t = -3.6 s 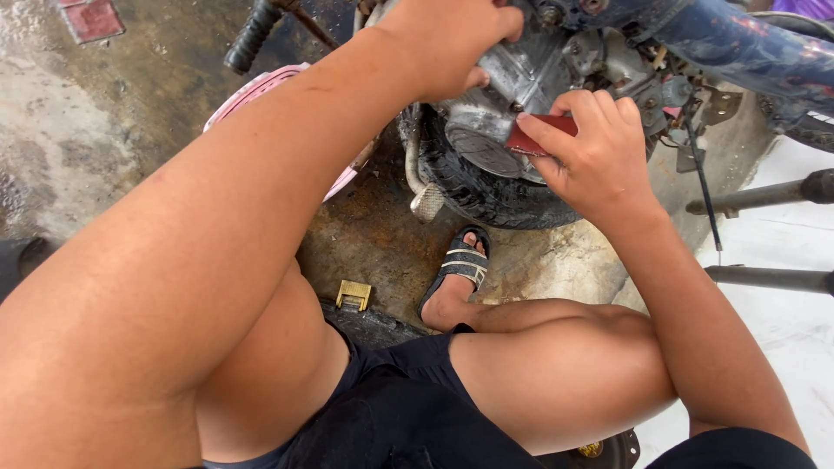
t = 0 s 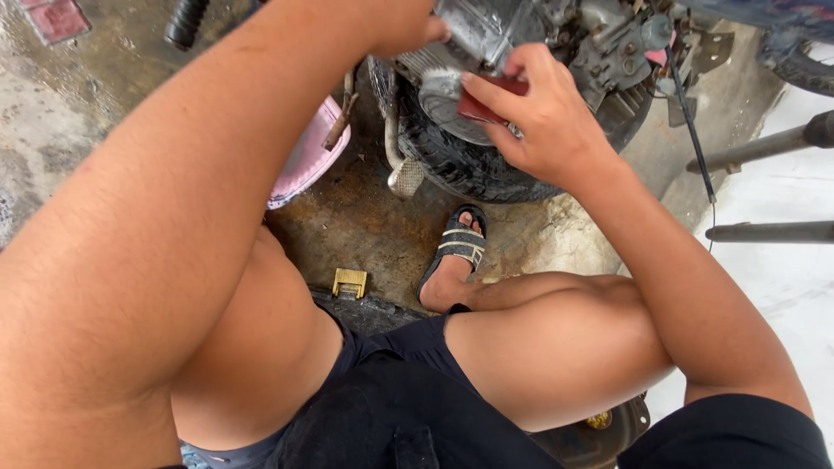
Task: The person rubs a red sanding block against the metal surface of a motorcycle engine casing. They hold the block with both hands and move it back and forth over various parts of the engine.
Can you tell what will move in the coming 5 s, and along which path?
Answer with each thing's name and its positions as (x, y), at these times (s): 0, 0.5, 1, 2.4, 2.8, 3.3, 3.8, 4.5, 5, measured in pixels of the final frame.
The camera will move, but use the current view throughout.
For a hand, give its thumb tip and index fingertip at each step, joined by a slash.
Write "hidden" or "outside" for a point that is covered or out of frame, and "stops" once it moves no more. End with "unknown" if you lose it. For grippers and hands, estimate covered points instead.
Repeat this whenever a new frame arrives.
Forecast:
folded red sandpaper block: (490, 99) (508, 100) (517, 106) (502, 105) (502, 104) (493, 98) (510, 107) (515, 103) (522, 75)
right hand: (485, 113)/(469, 79) (497, 114)/(490, 79) (510, 119)/(502, 86) (503, 123)/(494, 85) (490, 104)/(486, 86) (512, 104)/(510, 109) (504, 117)/(501, 84) (509, 98)/(512, 92) (502, 73)/(525, 82)

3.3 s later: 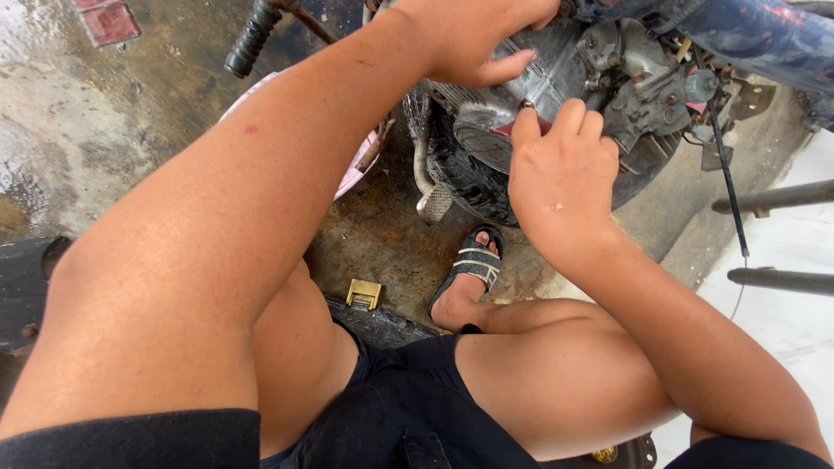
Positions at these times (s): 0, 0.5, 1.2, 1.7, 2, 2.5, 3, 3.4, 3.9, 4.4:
folded red sandpaper block: (521, 129) (539, 140) (544, 137) (552, 109) (559, 127) (555, 123) (554, 112) (579, 68) (565, 69) (592, 67)
left hand: (530, 61)/(523, 28) (532, 61)/(528, 25) (532, 62)/(524, 28) (528, 56)/(520, 24) (531, 55)/(520, 20) (530, 51)/(521, 24) (532, 48)/(521, 29) (520, 100)/(536, 83) (519, 86)/(535, 67) (543, 55)/(546, 37)
right hand: (540, 136)/(537, 141) (531, 150)/(531, 118) (538, 132)/(541, 126) (532, 105)/(555, 116) (542, 104)/(552, 128) (541, 94)/(564, 119) (542, 84)/(556, 104) (591, 27)/(596, 50) (534, 112)/(550, 114) (533, 86)/(568, 78)

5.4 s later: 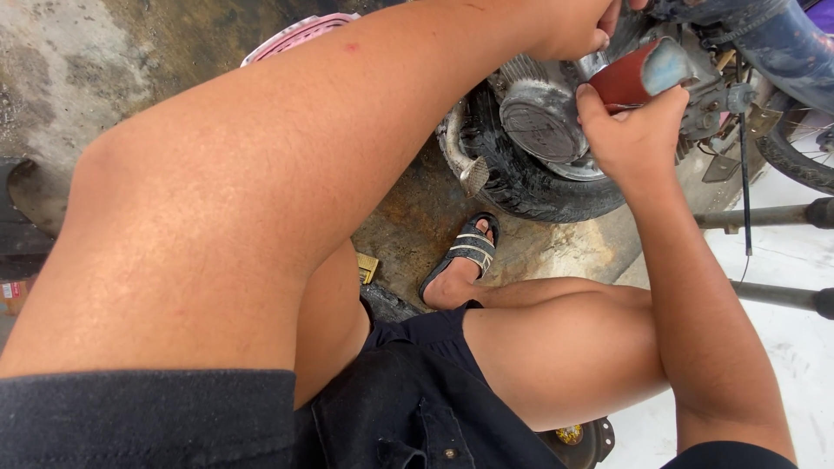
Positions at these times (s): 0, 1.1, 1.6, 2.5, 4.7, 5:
folded red sandpaper block: (633, 76) (623, 72) (639, 72) (641, 75) (674, 74) (638, 80)
left hand: (607, 43)/(604, 43) (612, 39)/(607, 44) (592, 26)/(607, 33) (592, 30)/(611, 30) (603, 25)/(618, 22) (590, 33)/(610, 32)
right hand: (585, 85)/(620, 92) (578, 68)/(626, 56) (583, 91)/(624, 79) (592, 83)/(604, 113) (621, 66)/(603, 78) (591, 87)/(594, 114)

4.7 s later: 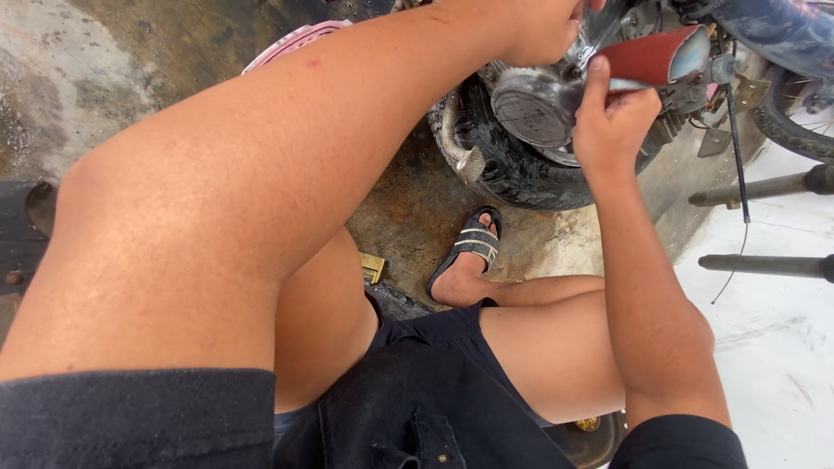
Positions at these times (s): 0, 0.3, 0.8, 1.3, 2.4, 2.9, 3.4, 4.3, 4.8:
folded red sandpaper block: (648, 60) (614, 69) (607, 45) (617, 30) (525, 85) (543, 85) (542, 81) (538, 77) (512, 60)
left hand: (577, 19)/(591, 15) (565, 27)/(583, 24) (566, 27)/(569, 24) (560, 24)/(580, 14) (576, 48)/(525, 38) (529, 82)/(520, 88) (543, 74)/(515, 77) (541, 70)/(508, 66) (527, 72)/(502, 56)
right hand: (596, 56)/(581, 70) (570, 79)/(575, 105) (573, 66)/(586, 96) (581, 58)/(580, 85) (552, 75)/(556, 63) (554, 120)/(587, 89) (556, 108)/(573, 80) (554, 104)/(573, 77) (581, 104)/(572, 104)

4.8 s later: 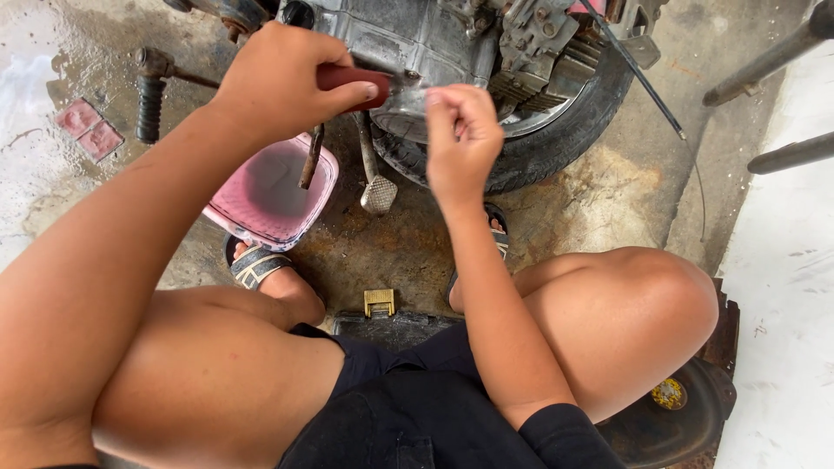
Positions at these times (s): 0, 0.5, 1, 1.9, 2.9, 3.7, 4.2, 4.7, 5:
folded red sandpaper block: (352, 86) (336, 64) (350, 65) (357, 64) (352, 66) outside (399, 32) (388, 49) (394, 54)
left hand: (370, 90)/(344, 86) (359, 64)/(325, 65) (377, 66)/(336, 61) (384, 69)/(334, 61) (386, 76)/(328, 66) outside (332, 9)/(331, 25) (343, 9)/outside (351, 14)/outside
right hand: (431, 94)/(422, 98) (464, 83)/(449, 87) (464, 84)/(451, 86) (463, 77)/(451, 86) (463, 74)/(450, 79) (420, 19)/(393, 15) (395, 45)/(394, 41) (368, 55)/(418, 54) (372, 54)/(418, 61)

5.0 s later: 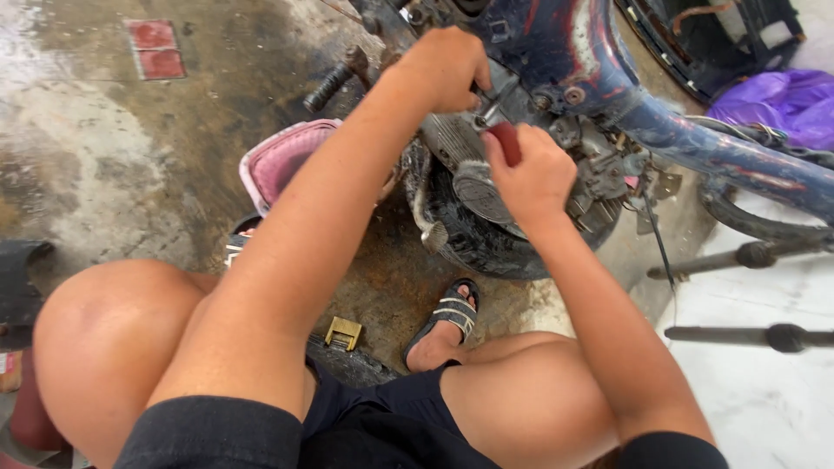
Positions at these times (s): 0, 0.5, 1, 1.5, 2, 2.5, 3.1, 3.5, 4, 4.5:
folded red sandpaper block: (504, 143) (515, 156) (503, 138) (511, 154) (506, 144) (501, 142) (514, 143) (501, 134) (508, 143) (474, 119)
left hand: (476, 99)/(483, 86) (481, 100)/(483, 86) (492, 85)/(477, 86) (484, 75)/(472, 79) (483, 79)/(471, 79) (484, 77)/(471, 78) (485, 77)/(472, 78) (487, 78)/(473, 78) (486, 74)/(472, 79) (494, 50)/(468, 76)
right hand: (490, 135)/(517, 156) (499, 144)/(521, 170) (486, 132)/(512, 148) (486, 140)/(513, 162) (486, 139)/(515, 160) (482, 134)/(514, 151) (479, 146)/(518, 147) (473, 136)/(519, 147) (481, 147)/(532, 158) (445, 123)/(495, 129)

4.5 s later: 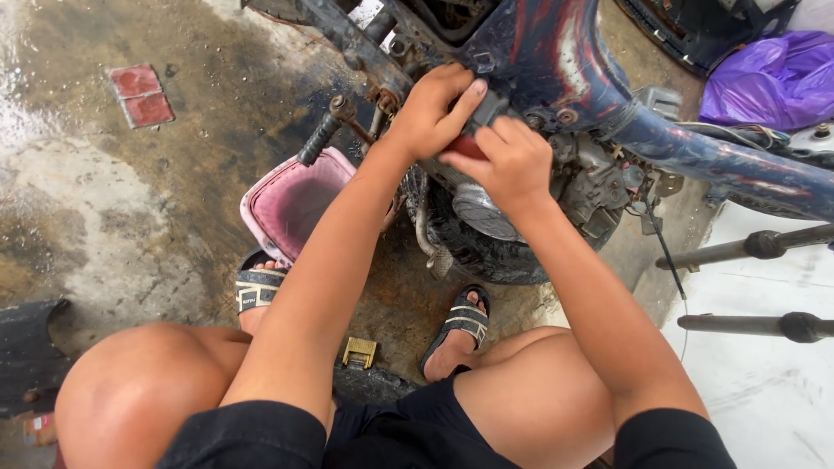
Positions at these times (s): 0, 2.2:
folded red sandpaper block: (468, 147) (487, 122)
left hand: (481, 86)/(457, 109) (374, 199)/(359, 169)
right hand: (439, 154)/(490, 156) (479, 112)/(508, 122)

